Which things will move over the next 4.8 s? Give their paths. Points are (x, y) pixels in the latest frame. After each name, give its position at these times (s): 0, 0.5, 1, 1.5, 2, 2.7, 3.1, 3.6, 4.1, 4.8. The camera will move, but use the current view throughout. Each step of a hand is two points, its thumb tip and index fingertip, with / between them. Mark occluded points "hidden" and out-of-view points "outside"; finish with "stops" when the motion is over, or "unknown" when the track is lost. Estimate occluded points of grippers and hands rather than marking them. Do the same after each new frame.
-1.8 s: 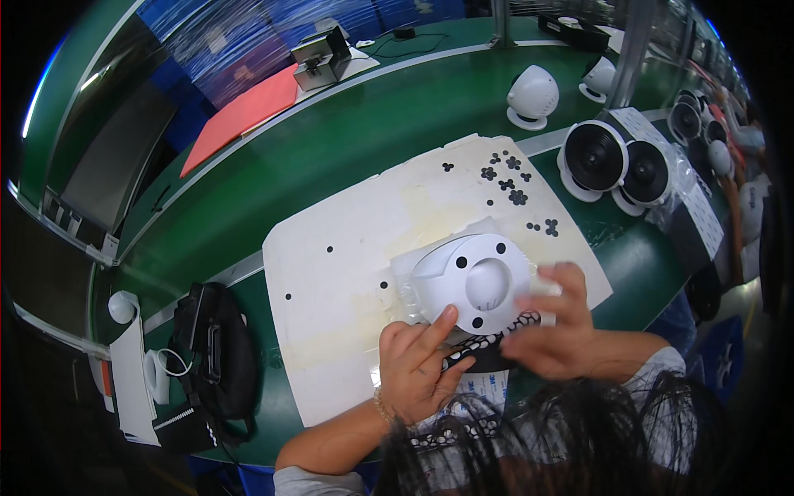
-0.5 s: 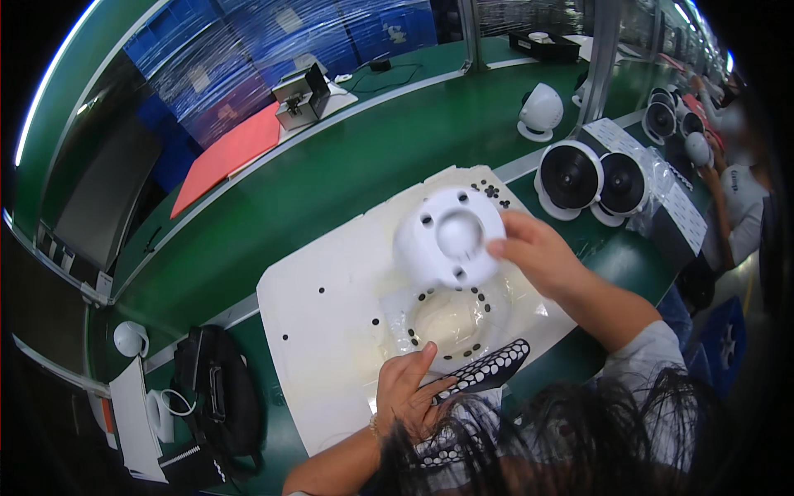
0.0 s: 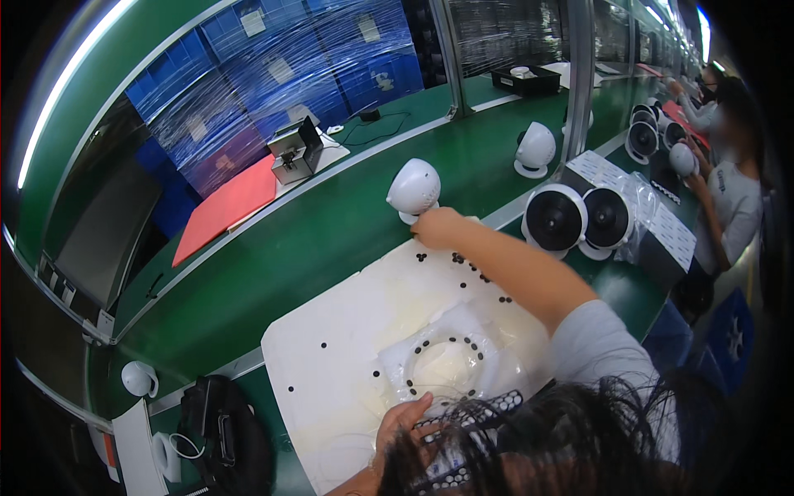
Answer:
white round speaker with stand: (414, 190) (449, 177) stops
white round speaker with stand: (535, 149) (545, 152) (454, 272) (445, 372) (444, 369) (444, 369) (444, 369) (444, 369) (444, 369) (452, 375)
black sheet of adhesive rubber pads: (478, 412) (453, 410) (467, 428) (470, 420) (444, 423) (436, 431) (437, 426) (444, 425) (459, 429) (470, 420)
left hand: (438, 409)/(424, 394) (424, 410)/(419, 389) (444, 445)/(442, 416) (447, 439)/(443, 423) (414, 431)/(402, 414) (430, 436)/(424, 427) (427, 433)/(417, 435) (434, 433)/(425, 435) (442, 451)/(437, 433) (441, 450)/(451, 438)
right hand: (422, 237)/(419, 230) (557, 163)/(537, 132) (522, 277)/(485, 200) (477, 399)/(437, 320) (513, 366)/(496, 318) (482, 412)/(474, 417) (490, 401)/(470, 402) (486, 413)/(482, 397) (483, 385)/(474, 361) (482, 341)/(469, 275)

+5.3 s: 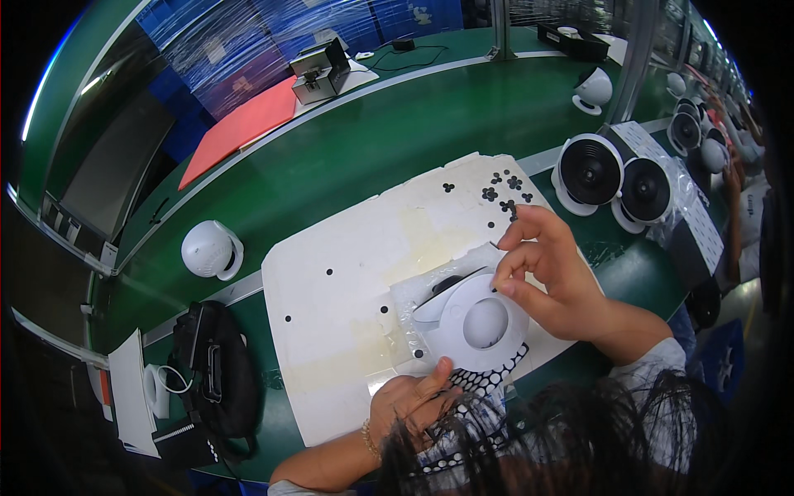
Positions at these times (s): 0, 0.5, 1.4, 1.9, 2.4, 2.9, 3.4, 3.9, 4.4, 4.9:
white round speaker with stand: (476, 321) (473, 322) (468, 316) (471, 315) (473, 311) (474, 311) (471, 311) (498, 236) (492, 115) (518, 110)
white round speaker with stand: (211, 249) (211, 249) (211, 249) (211, 249) (211, 249) (211, 249) (211, 249) (211, 249) (211, 249) (359, 160)
black sheet of adhesive rubber pads: (481, 376) (483, 375) (474, 378) (468, 384) (462, 387) (477, 376) (477, 376) (480, 376) hidden hidden
left hand: (444, 407)/(459, 394) (440, 410)/(458, 391) (446, 406)/(456, 383) (455, 408)/(453, 380) (460, 395)/(455, 375) (456, 393)/(450, 383) (453, 396)/(446, 387) (460, 405)/(459, 384) (462, 401)/(468, 389) (459, 409)/(484, 385)
right hand: (511, 289)/(512, 210) (497, 301)/(489, 248) (496, 337)/(488, 326) (495, 356)/(494, 352) (497, 381)/(488, 369) (525, 337)/(526, 331) (524, 334)/(521, 323) (544, 208)/(529, 205) (460, 164)/(460, 158) (408, 160)/(403, 145)

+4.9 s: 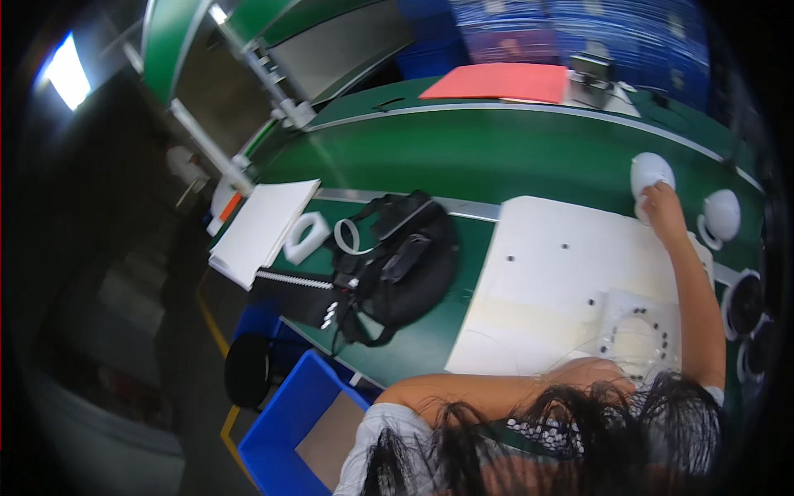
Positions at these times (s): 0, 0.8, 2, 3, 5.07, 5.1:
white round speaker with stand: (651, 182) (655, 332) stops
left hand: (586, 410)/(618, 400) (589, 384)/(601, 369) (591, 377)/(594, 366) (588, 392)/(605, 379) (582, 390)/(609, 378) (582, 390)/(609, 378)
right hand: (648, 202)/(649, 188) (673, 373)/(698, 333) (651, 394)/(672, 364) (692, 336)/(722, 283) (667, 329)/(687, 285) (667, 327)/(687, 284)

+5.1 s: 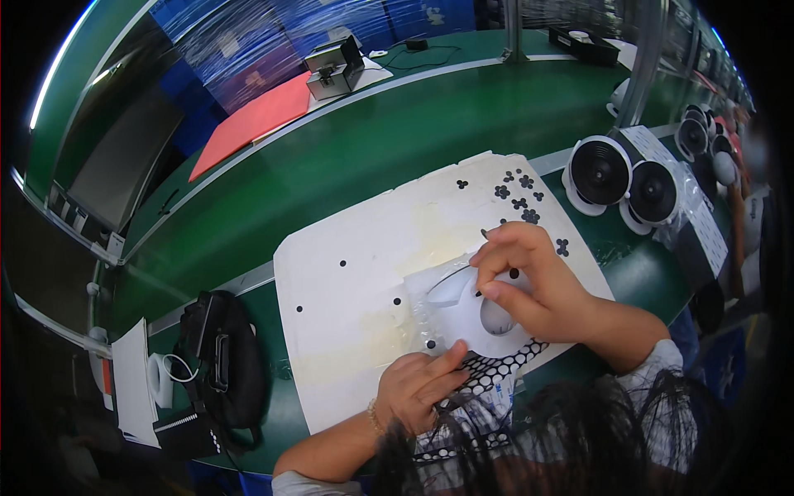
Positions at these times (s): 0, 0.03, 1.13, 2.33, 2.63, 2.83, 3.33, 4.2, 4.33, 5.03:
white round speaker with stand: (481, 308) (479, 306) (478, 312) (488, 312) (502, 304) (504, 301) (491, 299) (479, 116) (502, 115) (502, 115)
white round speaker with stand: (598, 174) (598, 174) (598, 174) (598, 174) (598, 174) (598, 174) (598, 174) (598, 174) (598, 174) (509, 268)
left hand: (446, 392)/(463, 371) (446, 391)/(463, 371) (458, 392)/(465, 368) (453, 389)/(465, 362) (447, 387)/(463, 366) (452, 386)/(461, 365) (461, 388)/(459, 366) (455, 393)/(466, 357) (461, 390)/(465, 352) (468, 404)/(479, 372)
right hand: (492, 294)/(484, 239) (492, 293)/(485, 238) (504, 346)/(504, 344) (538, 321)/(538, 317) (538, 325)/(537, 325) (536, 328)/(535, 323) (544, 322)/(547, 292) (480, 169)/(483, 157) (497, 200)/(504, 175) (535, 242)/(516, 214)

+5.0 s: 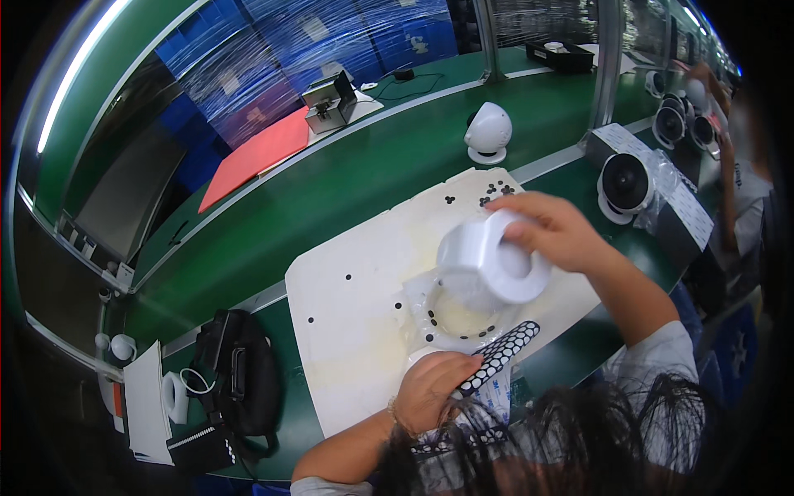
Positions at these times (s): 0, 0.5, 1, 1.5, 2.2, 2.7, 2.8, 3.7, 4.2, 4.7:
white round speaker with stand: (493, 262) (472, 288) (472, 288) (472, 288) (472, 288) (472, 288) (472, 288) (477, 293) (471, 295) (467, 294)
black sheet of adhesive rubber pads: (496, 356) (479, 360) (465, 377) (468, 366) (473, 367) (479, 363) (483, 345) (490, 352) stops
left hand: (470, 392)/(476, 358) (462, 380)/(469, 351) (460, 388)/(466, 360) (458, 376)/(464, 354) (461, 382)/(468, 356) (461, 381)/(466, 356) (460, 381)/(465, 357) (471, 378)/(464, 362) stops
right hand: (512, 237)/(494, 215) (486, 350)/(473, 334) (485, 377)/(478, 371) (489, 363)/(485, 353) (490, 361)/(476, 340) (489, 383)/(477, 365) (489, 405)/(474, 389) (517, 276)/(518, 235) (481, 278)/(467, 227) (478, 277)/(466, 231)

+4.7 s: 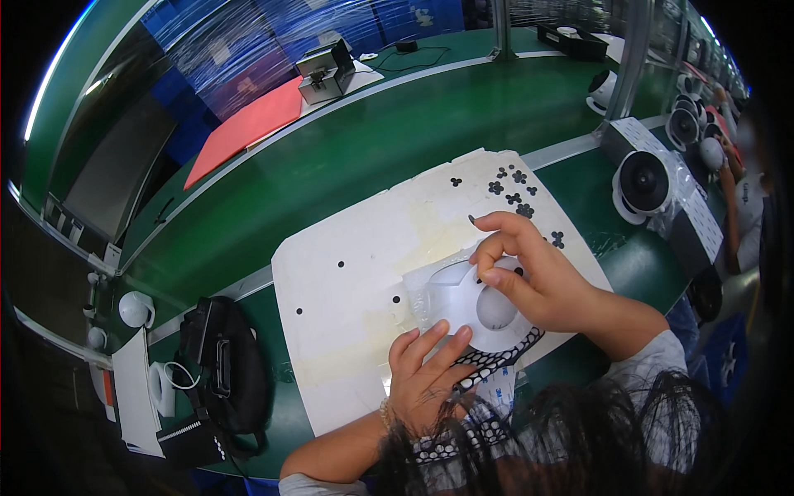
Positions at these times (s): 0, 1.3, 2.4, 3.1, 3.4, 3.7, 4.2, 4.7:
white round speaker with stand: (481, 304) (479, 308) (497, 309) (471, 156) (495, 113) (516, 110) stops
white round speaker with stand: (641, 186) (641, 186) (641, 186) (641, 186) (641, 186) (641, 186) (574, 236) (487, 296)
black sheet of adhesive rubber pads: (495, 358) (485, 361) hidden (502, 359) (505, 360) (516, 364) (516, 377) (476, 360)
right hand: (491, 281)/(480, 226) (502, 347)/(503, 339) (527, 334)/(526, 327) (506, 157)/(502, 159) (488, 156)/(495, 152) (569, 223)/(578, 198) (594, 239)/(596, 222) (516, 292)/(516, 236)

